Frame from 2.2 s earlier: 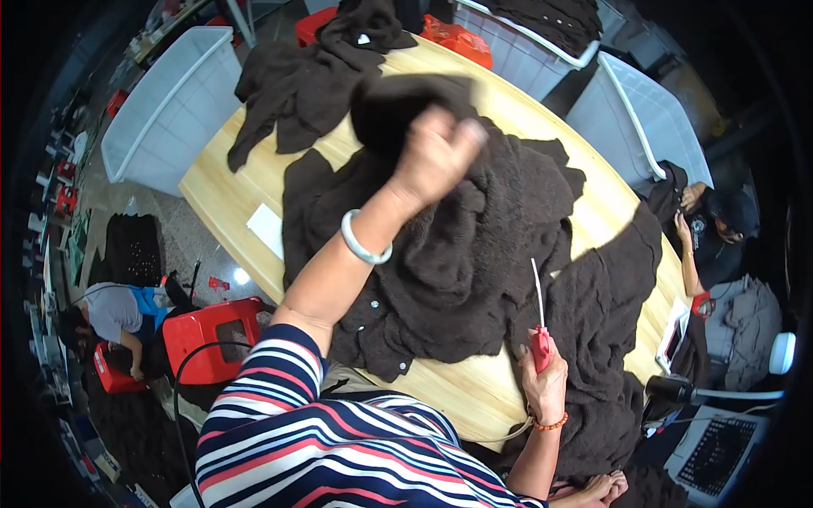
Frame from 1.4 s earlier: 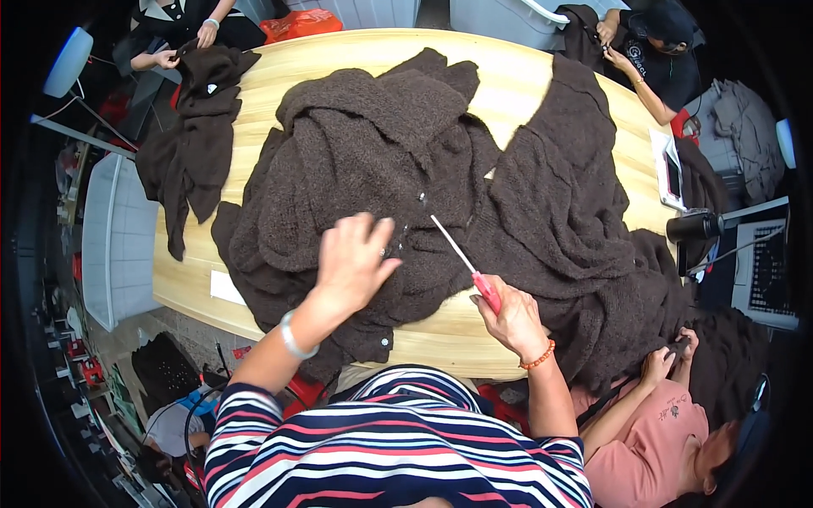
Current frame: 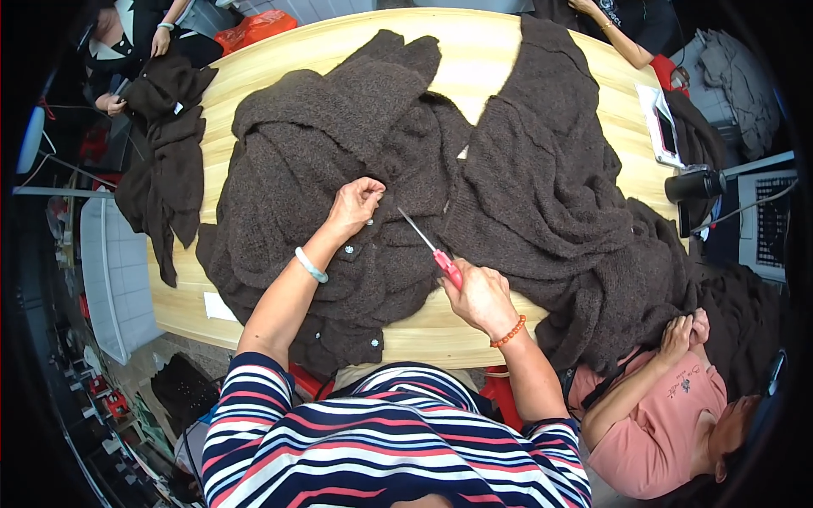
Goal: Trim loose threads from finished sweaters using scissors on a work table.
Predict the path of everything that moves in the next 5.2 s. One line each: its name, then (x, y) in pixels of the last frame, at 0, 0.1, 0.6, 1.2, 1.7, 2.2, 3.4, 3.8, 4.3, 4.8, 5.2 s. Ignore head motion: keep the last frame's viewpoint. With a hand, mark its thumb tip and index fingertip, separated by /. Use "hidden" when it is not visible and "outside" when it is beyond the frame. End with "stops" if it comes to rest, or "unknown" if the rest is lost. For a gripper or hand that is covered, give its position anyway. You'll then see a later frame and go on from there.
red air blow gun with metal nozzle: (445, 264) (440, 265) (449, 257) (438, 248) (433, 248) (451, 255) (430, 296) (436, 297) (420, 312) (404, 313) (417, 326)
dark brown buttoned knit sweater: (333, 178) (333, 175) (337, 168) (347, 163) (345, 169) (344, 170) (340, 174) (337, 175) (339, 172) (336, 174) (314, 177)
left hand: (377, 195)/(380, 191) (376, 193)/(381, 191) (377, 166)/(394, 147) (364, 175)/(365, 168) (351, 179)/(362, 176) (370, 189)/(374, 156) (357, 222)/(359, 216) (361, 252)/(365, 220) (345, 251)/(344, 241) (333, 261)/(330, 250) (275, 259)/(253, 224)
right hand: (445, 280)/(453, 273) (443, 278)/(453, 271) (447, 271)/(453, 255) (437, 264)/(445, 251) (432, 263)/(440, 253) (446, 267)/(455, 253) (433, 308)/(442, 303) (441, 307)/(448, 300) (428, 322)/(435, 317) (413, 326)/(423, 319) (420, 336)/(421, 325)

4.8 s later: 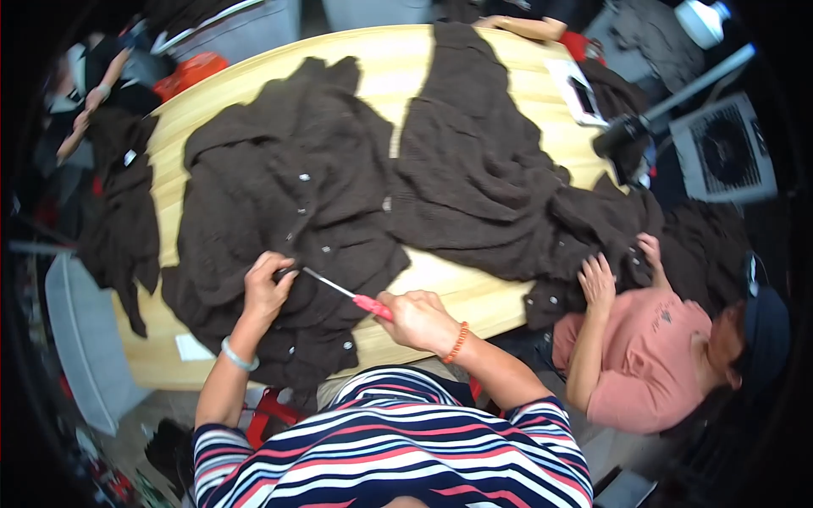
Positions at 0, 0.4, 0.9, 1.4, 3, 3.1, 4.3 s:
red air blow gun with metal nozzle: (368, 305) (383, 315) (330, 330) hidden (587, 276) (587, 273) (466, 258)
dark brown buttoned knit sweater: (282, 190) (263, 194) (240, 239) (535, 306) (551, 265) (549, 266) (523, 242)
dark brown buttoned knit sweater: (470, 165) (470, 165) (470, 165) (470, 165) (325, 158) (313, 163) (270, 177)
left hand: (292, 273)/(288, 262) (238, 281)/(213, 245) (281, 377)/(277, 349) (447, 491)/(480, 480) (168, 260)/(163, 220) (160, 265)/(155, 227) (144, 305)/(142, 267)
right hand: (380, 315)/(387, 307) (389, 324)/(388, 314) (335, 339)/(326, 326) (499, 331)/(495, 320) (577, 274)/(588, 266) (576, 272)/(586, 264) (465, 270)/(472, 245)

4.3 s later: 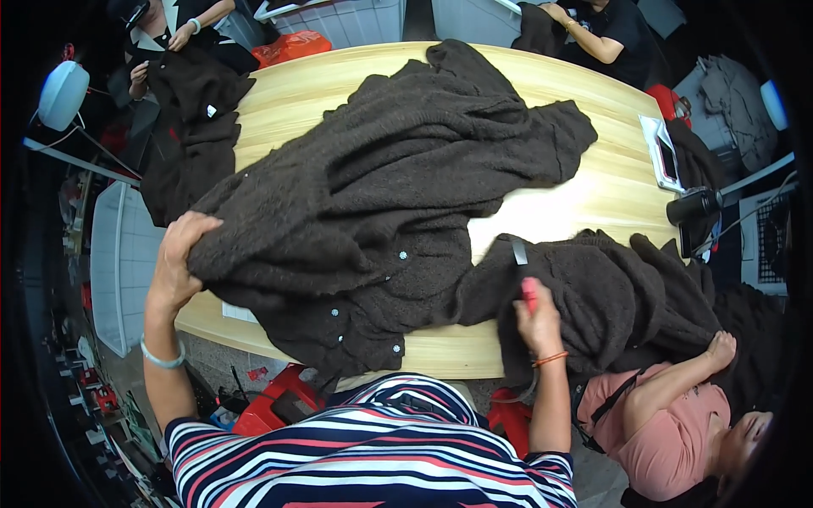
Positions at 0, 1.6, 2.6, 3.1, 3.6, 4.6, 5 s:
red air blow gun with metal nozzle: (528, 292) (584, 349) (559, 293) (611, 302) (615, 302) (582, 373) (569, 378)
dark brown buttoned knit sweater: (572, 298) (572, 298) (572, 298) (591, 274) (595, 276) (595, 282) (609, 287)
dark brown buttoned knit sweater: (368, 171) (397, 166) (411, 182) stops
left hand: (204, 260)/(214, 224) (290, 237)/(301, 235) (470, 312)/(474, 297) (542, 326)/(536, 308) (484, 380)/(489, 373) (508, 382)/(512, 379) (529, 368)/(549, 368)
right hand: (524, 303)/(536, 281) (574, 363)/(587, 354) (533, 305)/(564, 282) (593, 303)/(596, 291) (598, 298)/(602, 290) (560, 371)/(572, 363) (554, 380)/(562, 367)

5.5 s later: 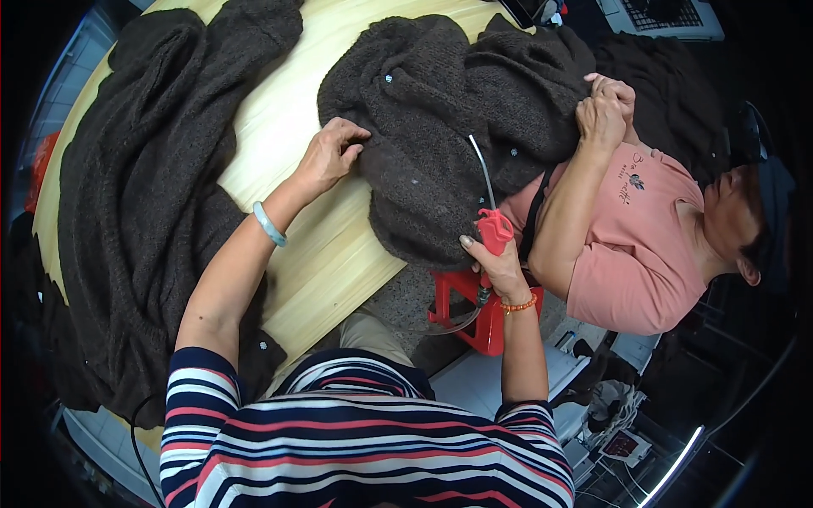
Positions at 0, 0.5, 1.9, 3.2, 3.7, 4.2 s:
red air blow gun with metal nozzle: (493, 230) (490, 231) (411, 267) (423, 284) (427, 285) (438, 305)
dark brown buttoned knit sweater: (413, 133) (408, 130) (385, 135) stops
left hand: (356, 147)/(365, 134) (399, 191)/(394, 147) (359, 231)/(368, 197) (388, 271)/(395, 246) stops
right hand: (462, 241)/(471, 225) (470, 232)/(483, 226) (408, 279)/(422, 271) (421, 298)/(436, 291) (423, 301)/(436, 294) (437, 314)/(447, 306)

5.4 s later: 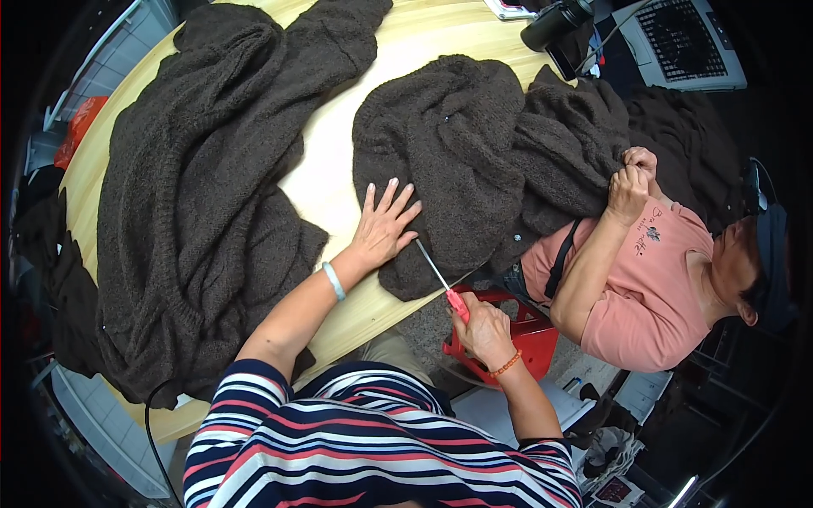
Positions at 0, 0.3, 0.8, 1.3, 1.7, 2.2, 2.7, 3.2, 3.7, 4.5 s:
red air blow gun with metal nozzle: (456, 302) (438, 246) (466, 318) (428, 239) (436, 203) (312, 320) (236, 336) (257, 369) (283, 359) (249, 383)
dark brown buttoned knit sweater: (197, 184) (197, 184) (197, 184) (197, 184) (185, 203) (187, 198) (195, 189) (196, 188) (189, 202) (194, 195)
left hand: (414, 233)/(419, 207) (414, 242)/(420, 214) (419, 238)/(425, 210) (365, 284)/(362, 265) (215, 326)/(183, 304) (163, 312)/(175, 304) (176, 295)/(185, 296) (166, 292)/(179, 281) (197, 358)/(181, 338) (147, 304)/(165, 292)
right hand: (453, 312)/(464, 304) (434, 256)/(449, 253) (464, 332)/(474, 325) (415, 248)/(414, 236) (424, 211)/(428, 191) (310, 334)/(299, 310) (242, 349)/(243, 331) (265, 377)/(266, 360) (286, 371)/(279, 351) (258, 392)/(257, 378)

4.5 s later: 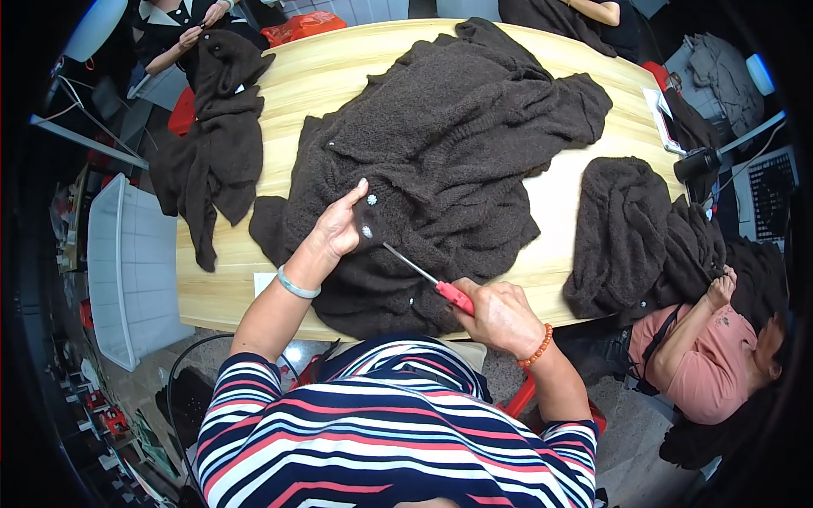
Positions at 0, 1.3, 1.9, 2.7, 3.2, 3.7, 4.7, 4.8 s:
red air blow gun with metal nozzle: (452, 296) (446, 310) (450, 301) (479, 301) (491, 277) (515, 273) (560, 251) (556, 251)
dark brown buttoned knit sweater: (426, 146) (419, 152) (419, 153) (425, 142) (431, 135) (442, 131) (429, 128) (423, 134)
left hand: (365, 181)/(387, 187) (347, 219)/(361, 226) (370, 245)/(371, 236) (409, 209)/(417, 211) (425, 220)/(412, 199) (451, 189)/(450, 181) (394, 178)/(397, 163) (395, 191)/(396, 174)
right hand: (457, 307)/(463, 295) (451, 320)/(450, 300) (457, 312)/(455, 292) (479, 312)/(489, 302) (494, 288)/(499, 273) (518, 283)/(521, 269) (554, 255)/(557, 241) (549, 257)/(551, 241)

